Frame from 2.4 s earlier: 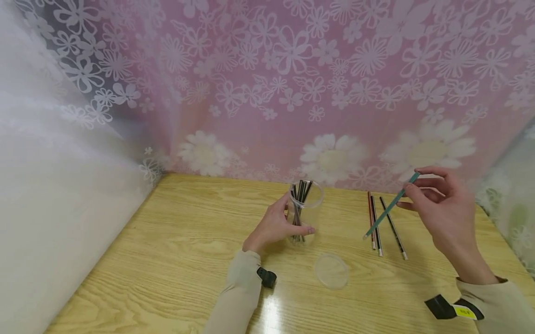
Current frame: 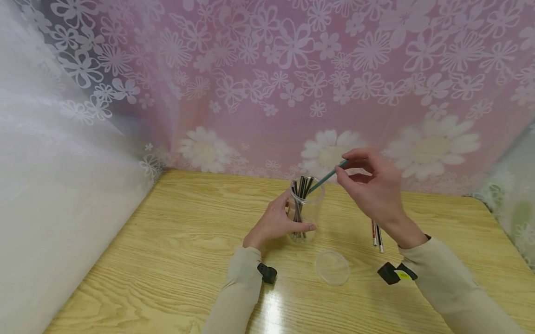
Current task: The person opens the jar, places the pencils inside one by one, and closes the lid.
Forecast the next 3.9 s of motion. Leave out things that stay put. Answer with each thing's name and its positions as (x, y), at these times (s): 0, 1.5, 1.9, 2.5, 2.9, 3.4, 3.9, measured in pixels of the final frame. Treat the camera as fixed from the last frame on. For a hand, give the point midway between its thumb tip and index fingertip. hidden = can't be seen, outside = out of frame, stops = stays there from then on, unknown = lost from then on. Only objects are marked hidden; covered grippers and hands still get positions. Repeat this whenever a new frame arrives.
teal pencil: (322, 182) (304, 202) (304, 202) (306, 200) (308, 205) stops
right hand: (345, 166) (312, 185) (311, 185) (320, 182) (363, 193) (391, 196) (390, 197)

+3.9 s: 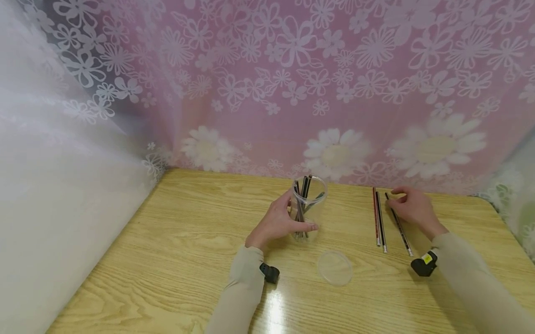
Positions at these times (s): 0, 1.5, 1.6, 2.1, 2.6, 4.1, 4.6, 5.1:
black pencil with white lettering: (399, 225) (404, 211) (403, 206) (392, 179) (382, 150) (325, 179) (322, 185) (315, 196)
right hand: (393, 197) (409, 178) (411, 174) (412, 150) (413, 120) (335, 158) (332, 169) (327, 177)

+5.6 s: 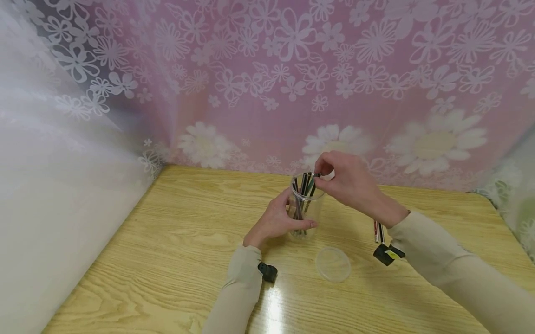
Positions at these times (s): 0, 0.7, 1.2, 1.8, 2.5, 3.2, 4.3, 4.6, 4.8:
red pencil: (375, 227) (375, 227) (375, 227) (375, 227) (375, 227) (375, 227) (375, 213) stops
right hand: (323, 177) (322, 181) (322, 184) (360, 183) (383, 184) (379, 188) (374, 191) stops

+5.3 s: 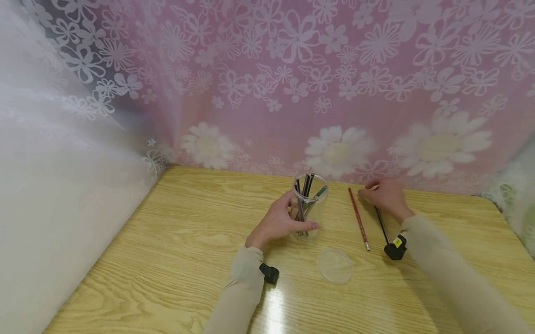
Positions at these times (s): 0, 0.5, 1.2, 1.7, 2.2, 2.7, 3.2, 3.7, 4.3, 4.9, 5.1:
red pencil: (359, 219) (348, 220) (364, 222) (372, 216) (375, 190) (378, 159) (363, 145) (329, 163) (320, 182) (316, 195) (315, 197)
right hand: (367, 192) (351, 198) (358, 196) (365, 183) (382, 156) (405, 129) (400, 116) (347, 131) (323, 157) (326, 174) (323, 176)

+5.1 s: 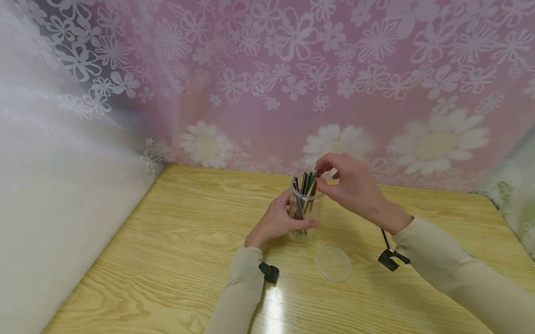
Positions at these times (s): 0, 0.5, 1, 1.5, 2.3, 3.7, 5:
red pencil: (313, 196) (312, 204) (314, 207) hidden hidden hidden hidden
black and silver striped pencil: (384, 233) (384, 233) (384, 233) (384, 233) (382, 225) (372, 191) (340, 158)
right hand: (322, 175) (319, 180) (323, 186) (361, 187) (375, 201) (384, 158) (361, 127)

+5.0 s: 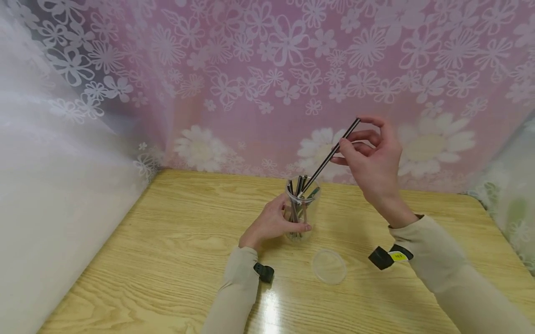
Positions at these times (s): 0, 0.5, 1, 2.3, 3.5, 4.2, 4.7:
black and silver striped pencil: (329, 157) (318, 169) (311, 196) (311, 211) hidden hidden hidden
right hand: (352, 130) (330, 140) (316, 171) (317, 191) (325, 202) (348, 231) (344, 258)

